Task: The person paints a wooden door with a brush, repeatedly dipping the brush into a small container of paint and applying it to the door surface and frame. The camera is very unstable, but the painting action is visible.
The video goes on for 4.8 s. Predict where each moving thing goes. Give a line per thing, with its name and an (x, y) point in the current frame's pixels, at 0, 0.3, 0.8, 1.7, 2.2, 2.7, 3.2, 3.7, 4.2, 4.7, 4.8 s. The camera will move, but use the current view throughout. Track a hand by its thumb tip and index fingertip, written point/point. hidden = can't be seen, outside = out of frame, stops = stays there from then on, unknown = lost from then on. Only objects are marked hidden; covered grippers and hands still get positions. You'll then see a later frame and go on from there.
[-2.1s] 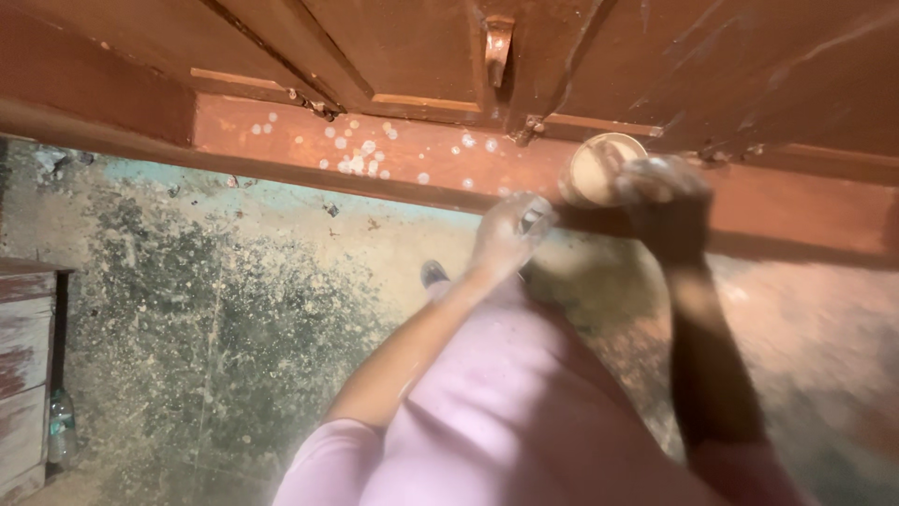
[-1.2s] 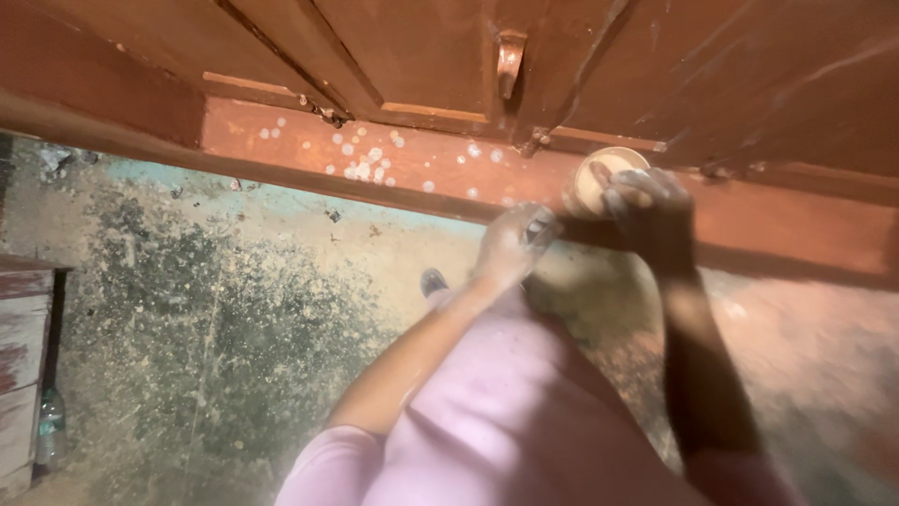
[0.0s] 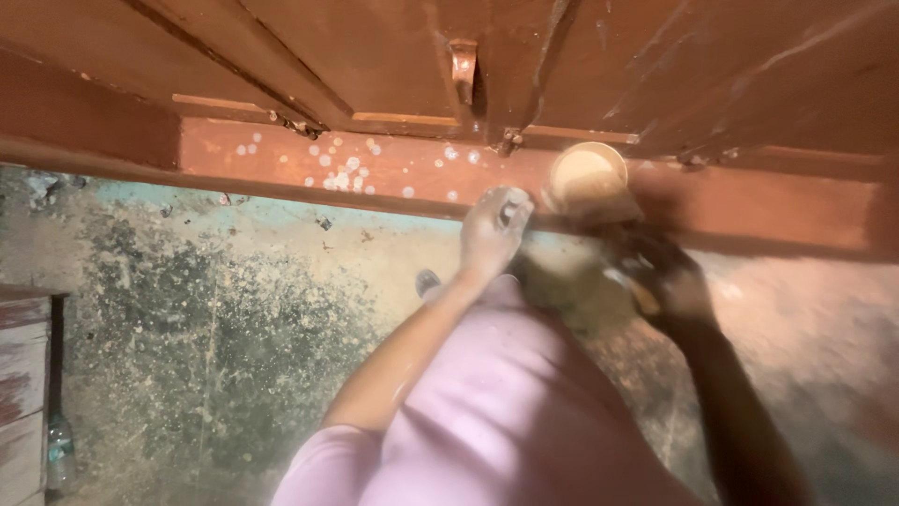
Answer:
wooden-handled paintbrush: (621, 253) (659, 263) (690, 223) (681, 228) (653, 253) (646, 253) (686, 213) (660, 221) (527, 197) (354, 185) (307, 170)
left hand: (529, 204)/(523, 202) (536, 207)/(529, 203) (547, 212)/(539, 208) (547, 205)/(539, 206) (548, 204)/(540, 206) (537, 203)/(535, 203) (543, 204)/(538, 213) (486, 216)/(485, 220) (311, 224)/(314, 225) (171, 236)/(178, 234) (163, 222)/(171, 218)
right hand: (632, 273)/(614, 261) (677, 281)/(667, 271) (723, 235)/(724, 226) (716, 244)/(720, 239) (672, 271)/(671, 254) (663, 271)/(652, 252) (736, 253)/(716, 228) (727, 240)/(711, 228) (546, 255)/(541, 245) (378, 207)/(374, 201) (326, 200)/(334, 189)

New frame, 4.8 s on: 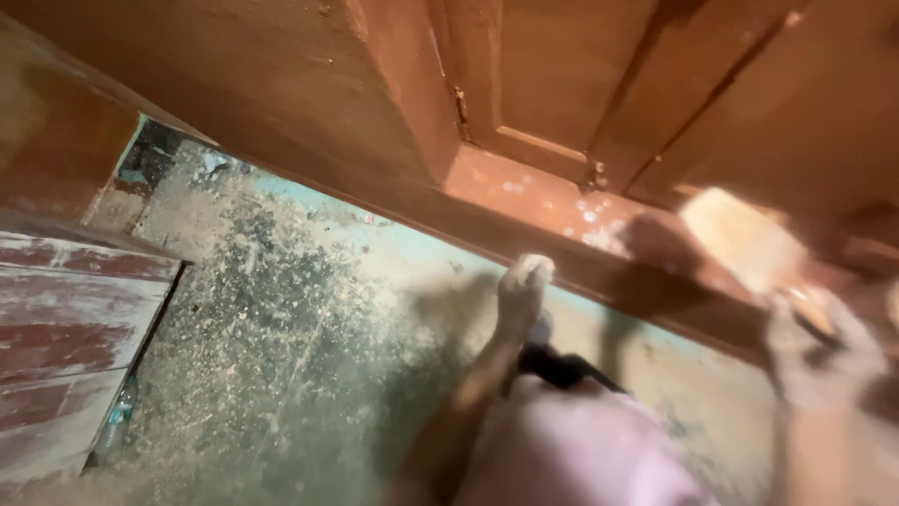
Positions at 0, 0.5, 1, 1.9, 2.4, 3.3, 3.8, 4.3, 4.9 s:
wooden-handled paintbrush: (773, 270) (592, 206) (543, 167) (531, 144) (448, 135) (462, 157) (456, 162) (457, 162) (509, 175)
left hand: (543, 268)/(549, 266) (501, 207)/(500, 204) (496, 174)/(498, 165) (427, 121)/(433, 114) (403, 107)/(408, 100) (378, 126)/(382, 118) (382, 134)/(384, 127) (389, 143)/(394, 135) (403, 148)/(408, 142)
right hand: (818, 311)/(806, 298) (636, 210)/(639, 193) (556, 174)/(560, 172) (525, 159)/(533, 146) (448, 160)/(442, 138) (457, 197)/(452, 166) (451, 189)/(448, 175) (462, 176)/(466, 170) (510, 187)/(517, 181)

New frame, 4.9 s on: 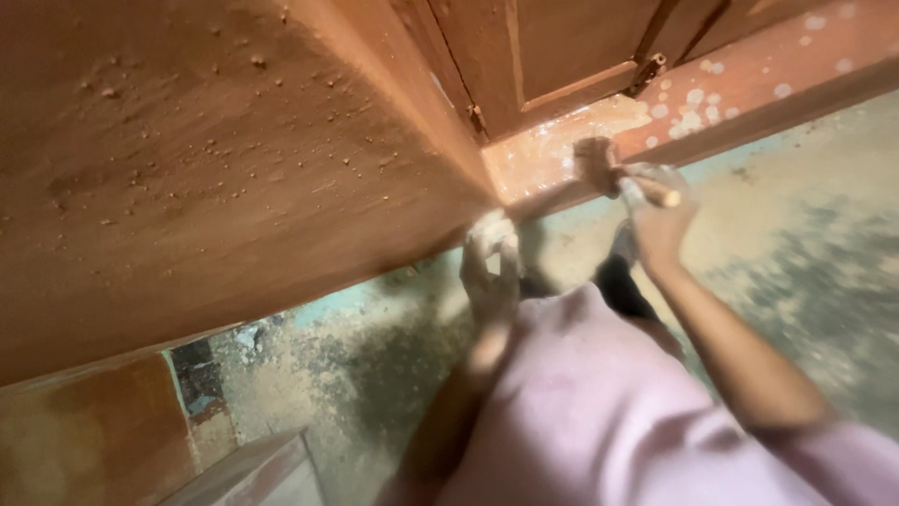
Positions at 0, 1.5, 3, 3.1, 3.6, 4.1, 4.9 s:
wooden-handled paintbrush: (615, 171) (672, 123) (725, 107) (799, 79) (739, 119) (815, 88) (795, 107)
left hand: (509, 239)/(506, 228) (558, 214)/(550, 206) (607, 184)/(599, 170) (629, 179)/(622, 166) (682, 168)/(687, 151) (706, 152)/(701, 152) (685, 154)/(665, 140)
right hand: (627, 182)/(631, 171) (684, 161)/(671, 143) (736, 112)/(741, 102) (801, 91)/(807, 80) (751, 137)/(745, 133) (818, 126)/(796, 114) (792, 131)/(782, 118)

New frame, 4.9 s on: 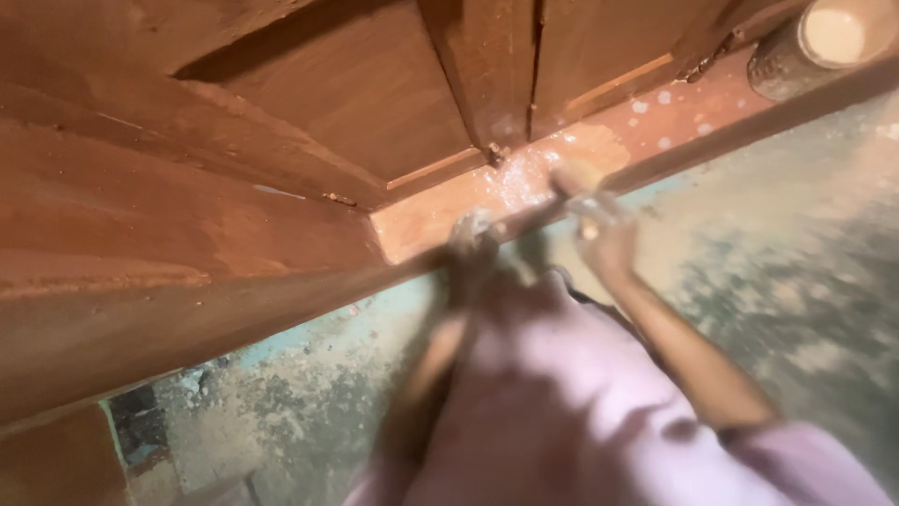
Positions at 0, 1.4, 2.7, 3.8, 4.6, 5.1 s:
wooden-handled paintbrush: (577, 194) (759, 84) (724, 134) (793, 99) (765, 139) (850, 124)
left hand: (502, 231)/(489, 216) (623, 193)/(606, 185) (600, 180)/(591, 172) (712, 154)/(698, 146) (700, 164)/(687, 158) (681, 178)/(667, 168)
right hand: (580, 214)/(567, 205) (738, 117)/(739, 106) (734, 143)/(737, 130) (769, 132)/(766, 117) (773, 165)/(762, 153) (843, 154)/(842, 144)

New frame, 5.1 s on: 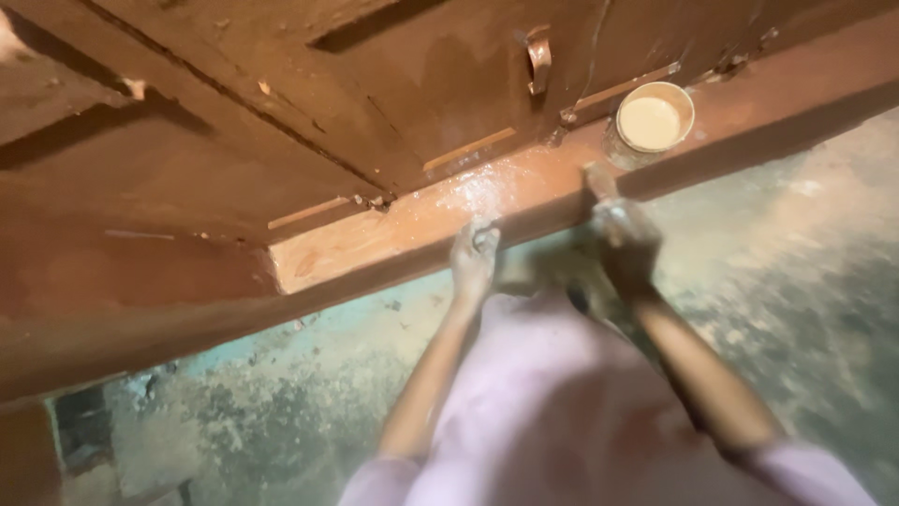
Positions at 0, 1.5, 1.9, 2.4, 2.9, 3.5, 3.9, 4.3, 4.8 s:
wooden-handled paintbrush: (605, 194) (780, 100) (817, 64) (815, 69) (800, 109) (895, 81) (862, 80) outside outside
left hand: (494, 232)/(486, 222) (692, 183)/(682, 168) (705, 146)/(695, 128) (766, 115)/(759, 92) (824, 112)/(805, 98) (830, 121)/(810, 109) (837, 122)/(818, 108) (840, 119)/(822, 108) outside/(895, 69)
right hand: (604, 219)/(601, 211) (804, 100)/(808, 90) (803, 89)/(806, 83) (835, 66)/(837, 57) (809, 129)/(808, 117) (890, 102)/(894, 92) (883, 81)/(878, 72) (891, 57)/(890, 50) outside

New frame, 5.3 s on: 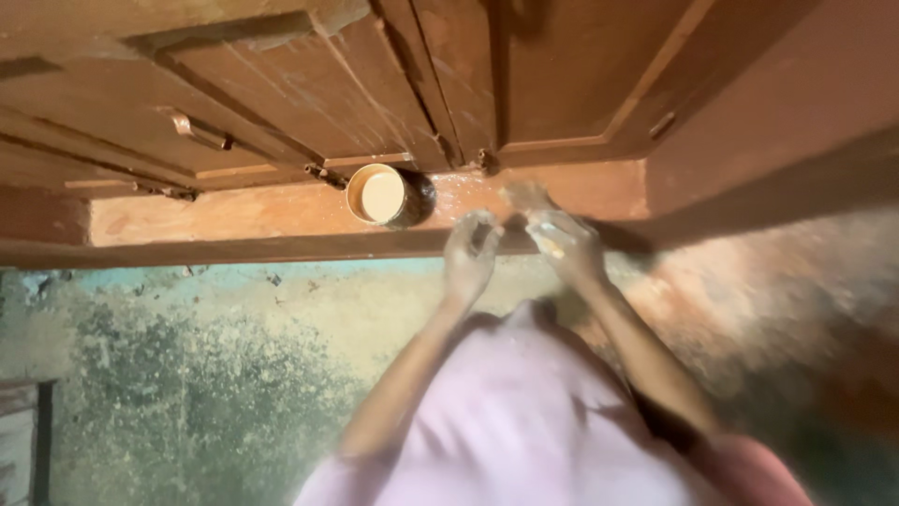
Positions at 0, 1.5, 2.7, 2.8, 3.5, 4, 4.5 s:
wooden-handled paintbrush: (535, 214) (631, 208) (556, 237) (596, 233) (600, 237) (544, 237) (522, 233)
left hand: (497, 231)/(490, 216) (498, 237)/(490, 223) (497, 242)/(489, 229) (497, 242)/(489, 228) (506, 244)/(500, 232) (461, 253)/(451, 243) (405, 260)/(398, 251)
right hand: (540, 236)/(536, 227) (620, 230)/(617, 224) (566, 254)/(567, 250) (608, 251)/(609, 246) (612, 255)/(615, 250) (536, 254)/(534, 249) (519, 249)/(519, 242)

